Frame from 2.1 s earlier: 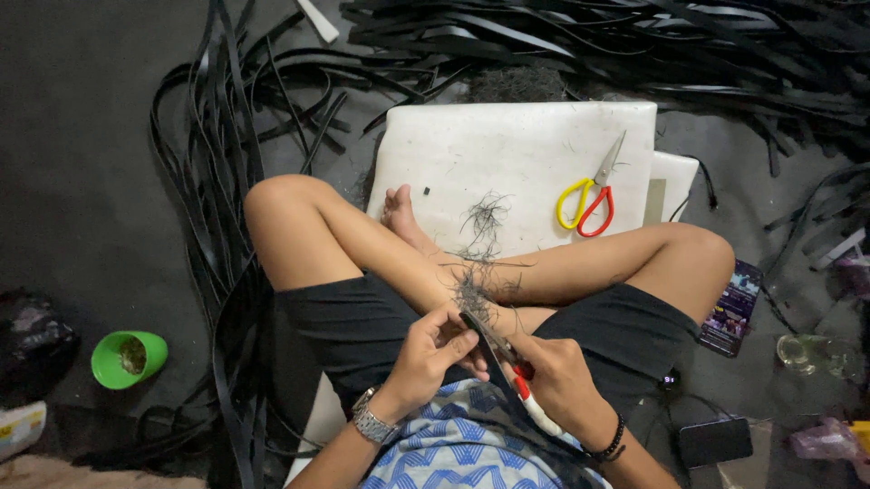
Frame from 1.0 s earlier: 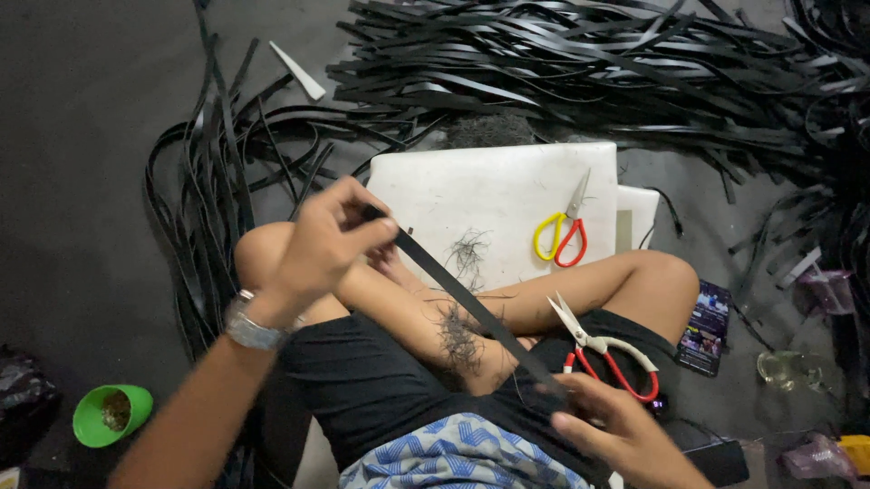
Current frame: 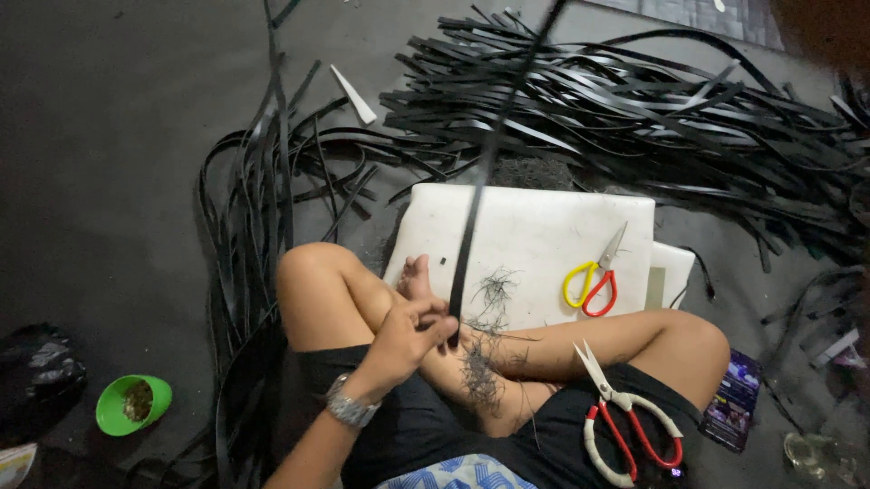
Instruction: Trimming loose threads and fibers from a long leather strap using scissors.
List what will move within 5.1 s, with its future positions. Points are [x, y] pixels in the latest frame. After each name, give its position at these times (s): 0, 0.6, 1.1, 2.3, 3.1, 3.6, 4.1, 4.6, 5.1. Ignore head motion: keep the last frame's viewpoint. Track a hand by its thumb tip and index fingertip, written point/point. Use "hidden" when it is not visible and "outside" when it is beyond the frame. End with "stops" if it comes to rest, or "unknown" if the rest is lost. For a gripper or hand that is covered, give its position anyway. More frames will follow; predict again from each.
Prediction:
long black leather strap: [484, 174] [465, 187] [457, 210] [452, 256] [453, 261] [454, 256] [459, 261] [461, 260] [446, 270]
scissors with red and white handles: [620, 412] [607, 417] [599, 421] [526, 466] [525, 470] [524, 467] [522, 466] [535, 456] [536, 486]
left hand: [454, 325]/[460, 322] [472, 329]/[474, 318] [477, 363]/[472, 319] [479, 404]/[467, 350] [477, 405]/[465, 349] [481, 415]/[470, 358] [487, 421]/[477, 364] [477, 409]/[478, 366] [465, 381]/[453, 334]
right hand: [656, 121]/[637, 72] [615, 420]/[613, 385] [597, 441]/[607, 401] [493, 464]/[500, 432] [494, 456]/[506, 445] [495, 452]/[504, 444] [494, 447]/[506, 446] [505, 446]/[501, 429] [514, 481]/[514, 468]

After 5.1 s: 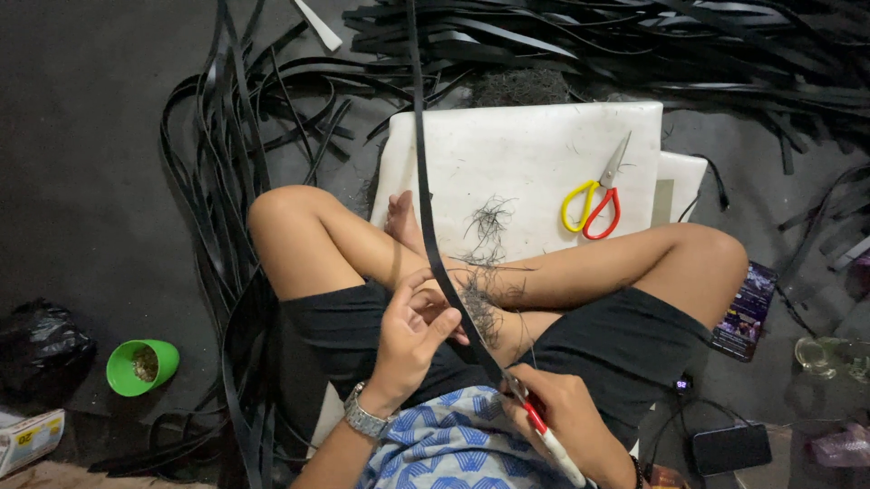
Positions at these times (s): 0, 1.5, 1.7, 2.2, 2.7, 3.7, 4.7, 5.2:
long black leather strap: [426, 204] [435, 204] [436, 211] [423, 233] [429, 238] [440, 247] [437, 256] [433, 256]
scissors with red and white handles: [531, 413] [533, 391] [528, 400] [524, 406] [522, 409] [542, 385] [527, 407] [524, 404]
left hand: [454, 317]/[440, 271] [472, 350]/[462, 302] [453, 321]/[457, 297] [455, 325]/[449, 300] [461, 337]/[457, 311] [473, 347]/[469, 325] [465, 331]/[463, 310] [464, 334]/[461, 312]
right hand: [511, 410]/[510, 398] [502, 384]/[500, 385] [495, 392]/[507, 403] [502, 399]/[501, 383] [496, 390]/[502, 390] [512, 373]/[511, 385] [506, 389]/[514, 382] [501, 386]/[507, 378]

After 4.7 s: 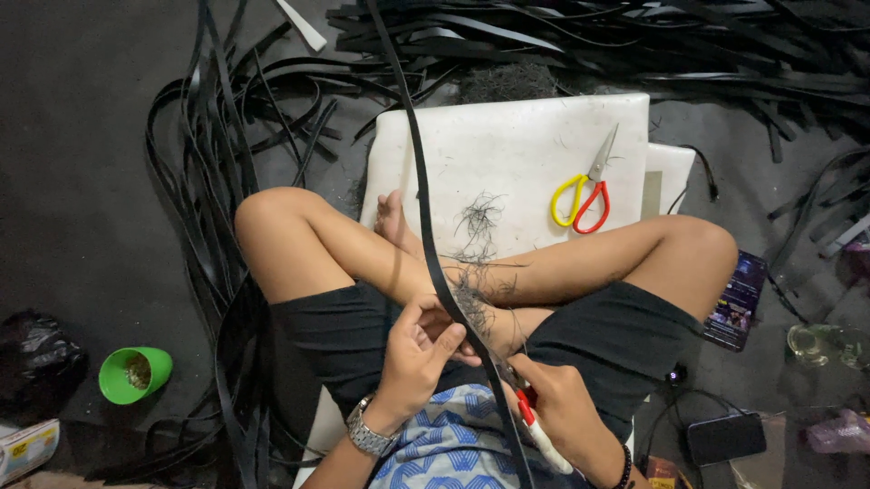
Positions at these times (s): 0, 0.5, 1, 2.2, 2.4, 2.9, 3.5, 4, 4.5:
scissors with red and white handles: [523, 405] [520, 402] [536, 378] [524, 400] [524, 401] [529, 388] [567, 393] [532, 405] [526, 400]
left hand: [460, 330]/[458, 309] [459, 333]/[456, 311] [465, 338]/[461, 316] [453, 329]/[451, 309] [453, 330]/[451, 309] [453, 334]/[452, 313] [447, 307]/[449, 288] [460, 330]/[461, 313] [465, 338]/[467, 321]
right hand: [502, 387]/[510, 381] [497, 385]/[503, 377] [508, 368]/[507, 372] [499, 382]/[509, 380] [501, 382]/[508, 377] [502, 371]/[503, 370] [536, 392]/[537, 400] [509, 388]/[515, 384] [502, 381]/[506, 372]

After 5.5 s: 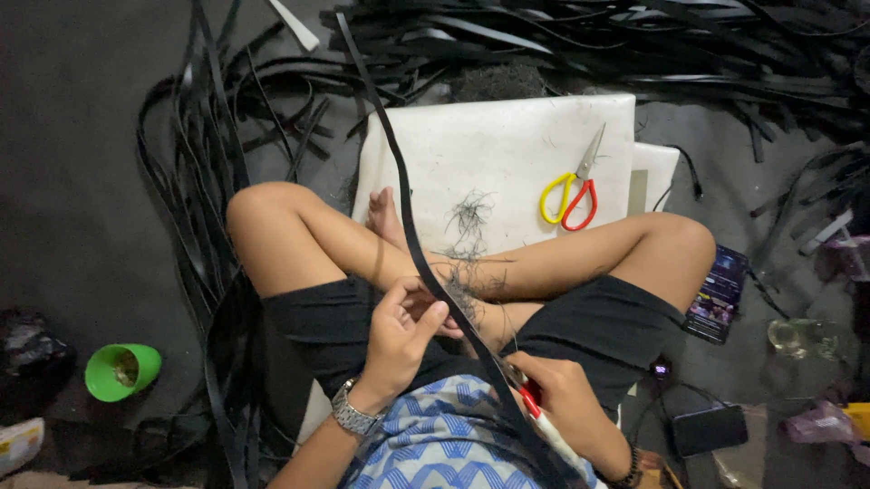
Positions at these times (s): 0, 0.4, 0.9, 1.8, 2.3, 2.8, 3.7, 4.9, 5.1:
long black leather strap: [419, 261] [416, 264] [428, 262] [404, 256] [417, 273] [421, 272] [425, 274] [427, 280] [429, 280]
scissors with red and white handles: [529, 401] [521, 397] [525, 393] [563, 417] [535, 407] [525, 400] [514, 395] stops
left hand: [442, 311]/[443, 292] [447, 323]/[445, 305] [456, 332]/[457, 314] [397, 262]/[398, 247] [441, 316]/[441, 299] [447, 322]/[447, 308] [453, 338]/[452, 327] stops
right hand: [501, 396]/[504, 382] [502, 381]/[505, 373] [500, 376]/[504, 370] [540, 419]/[539, 427] [513, 404]/[512, 394] [500, 392]/[500, 384] [496, 378]/[497, 373] stops

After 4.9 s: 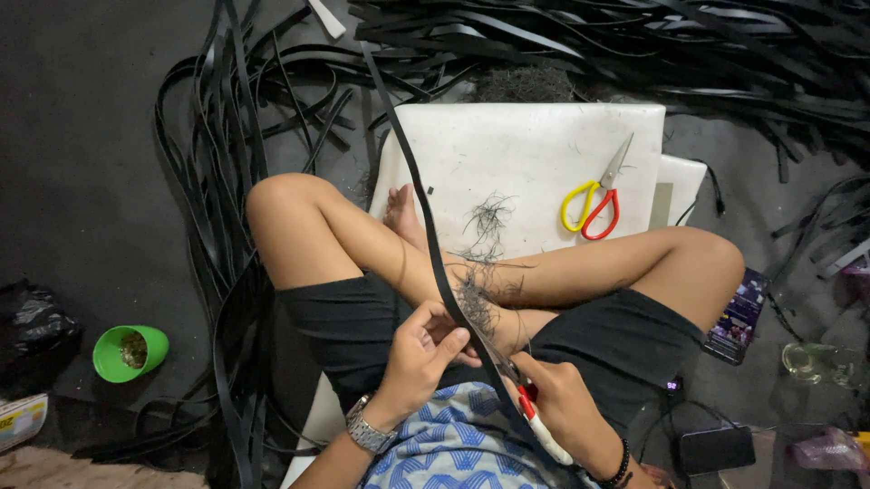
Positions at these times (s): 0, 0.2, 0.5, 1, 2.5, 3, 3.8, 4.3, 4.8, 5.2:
long black leather strap: [442, 278] [444, 279] [448, 282] [437, 274] [446, 293] [449, 289] [454, 303] [448, 302] [461, 304] [451, 307]
scissors with red and white handles: [525, 401] [522, 402] [535, 390] [559, 388] [517, 393] [534, 390] [522, 398] [518, 397] [538, 398] [536, 399]
left hand: [465, 336]/[463, 324] [469, 341]/[468, 328] [469, 341]/[467, 330] [443, 301]/[446, 291] [460, 322]/[460, 314] [467, 335]/[466, 326] [464, 324]/[459, 318] [465, 337]/[462, 330] [467, 335]/[470, 323] [443, 303]/[447, 290]
right hand: [504, 386]/[511, 379] [504, 386]/[508, 376] [509, 374]/[514, 380] [528, 382]/[533, 400] [500, 380]/[508, 377] [507, 375]/[516, 381] [501, 383]/[511, 375] [495, 383]/[505, 380] [506, 386]/[508, 397] [513, 390]/[516, 380]

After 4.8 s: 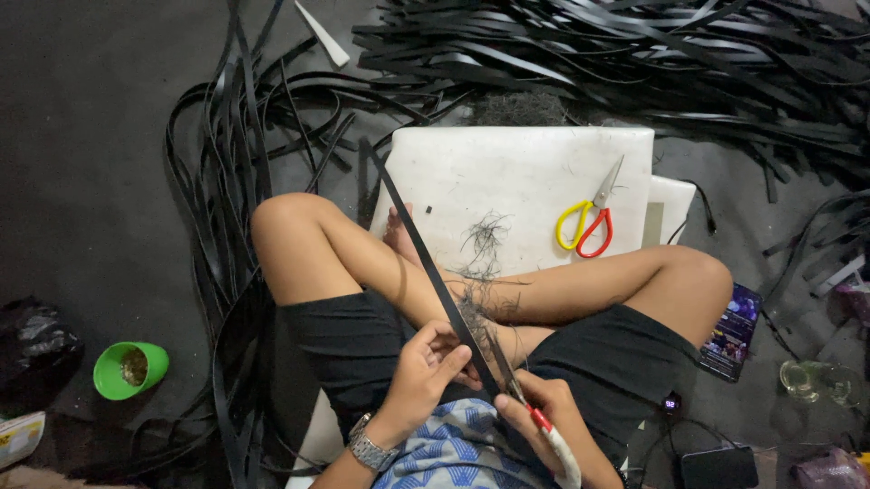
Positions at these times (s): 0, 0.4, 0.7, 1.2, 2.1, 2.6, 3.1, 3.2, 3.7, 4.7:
long black leather strap: [457, 319] [447, 323] [460, 334] [455, 334] [470, 343] [468, 344] [467, 340] [467, 341] [467, 344] [474, 346]
scissors with red and white handles: [534, 412] [532, 413] [517, 415] [514, 413] [524, 418] [514, 410] [533, 386] [526, 394] [523, 415] [532, 393]
left hand: [463, 350]/[466, 339] [440, 319]/[443, 306] [455, 334]/[454, 328] [461, 348]/[459, 340] [455, 331]/[453, 316] [464, 345]/[461, 324] [468, 348]/[462, 325] [466, 349]/[456, 310] [445, 330]/[433, 290] [467, 354]/[456, 316]
right hand: [502, 401]/[504, 412] [510, 404]/[512, 395] [493, 398]/[501, 386] [495, 395]/[501, 383] [502, 407]/[504, 392] [491, 397]/[495, 385] [504, 374]/[503, 388] [493, 385]/[495, 393] [499, 406]/[502, 390] [504, 376]/[500, 382]

